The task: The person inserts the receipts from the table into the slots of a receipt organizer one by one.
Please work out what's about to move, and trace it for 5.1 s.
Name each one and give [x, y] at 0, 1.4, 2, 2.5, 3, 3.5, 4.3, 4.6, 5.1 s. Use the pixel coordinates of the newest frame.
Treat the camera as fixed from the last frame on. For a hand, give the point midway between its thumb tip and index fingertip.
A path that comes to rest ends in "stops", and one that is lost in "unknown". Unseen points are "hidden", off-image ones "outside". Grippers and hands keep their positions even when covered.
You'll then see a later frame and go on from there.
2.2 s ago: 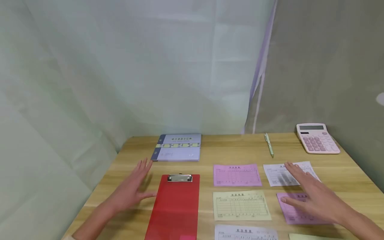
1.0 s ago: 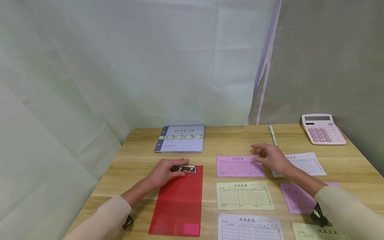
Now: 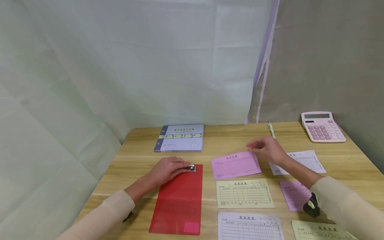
pink receipt: [236, 165] [187, 189] [186, 187] [183, 186] [182, 183] [182, 178] stops
right hand: [243, 149] [194, 169] [193, 170] [191, 169] stops

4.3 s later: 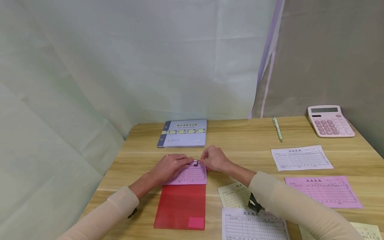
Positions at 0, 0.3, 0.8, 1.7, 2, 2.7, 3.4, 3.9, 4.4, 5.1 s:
yellow receipt: [238, 195] [238, 195] [238, 195] [238, 195] [238, 195] [249, 191] [245, 181] [221, 173] [196, 184] [185, 181]
right hand: [194, 164] [195, 163] [195, 163] [209, 153] [231, 158] [255, 177] [255, 169] [234, 162] [208, 170] [195, 167]

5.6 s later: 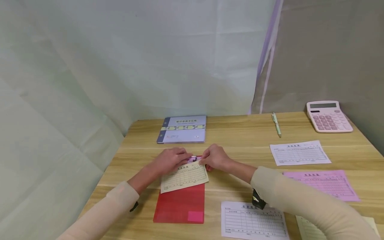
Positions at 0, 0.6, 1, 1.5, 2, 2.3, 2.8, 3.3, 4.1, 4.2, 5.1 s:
yellow receipt: [184, 177] [185, 170] [186, 169] [185, 168] [185, 168] [186, 169] [186, 168] [186, 168] [189, 167] stops
right hand: [194, 164] [195, 163] [195, 162] [195, 162] [195, 158] [195, 161] [195, 165] [195, 165] [201, 155] [205, 149] [254, 186]

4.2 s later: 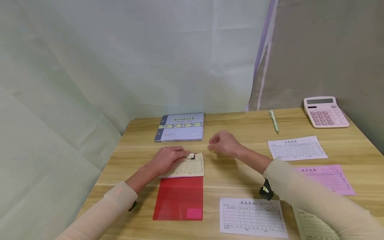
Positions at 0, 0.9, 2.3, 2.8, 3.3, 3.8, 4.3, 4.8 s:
white receipt: [252, 217] [252, 217] [247, 209] [238, 190] [220, 179] [197, 182] [186, 173] [183, 174]
right hand: [203, 146] [252, 182] [258, 196] [252, 181] [232, 170] [208, 169] [195, 161] [191, 161]

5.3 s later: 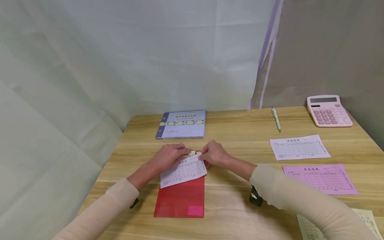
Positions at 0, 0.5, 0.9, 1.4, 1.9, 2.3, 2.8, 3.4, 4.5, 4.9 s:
white receipt: [183, 171] [183, 168] [183, 168] [183, 166] [184, 166] stops

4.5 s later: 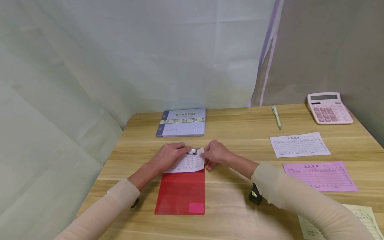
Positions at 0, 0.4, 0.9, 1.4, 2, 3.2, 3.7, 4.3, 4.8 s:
white receipt: [299, 145] [299, 145] [299, 145] [299, 145] [299, 145] [300, 144] [300, 145] [260, 140] [210, 153]
right hand: [195, 160] [195, 160] [195, 159] [195, 159] [216, 140] [310, 134] [311, 134] [273, 125] [221, 137]

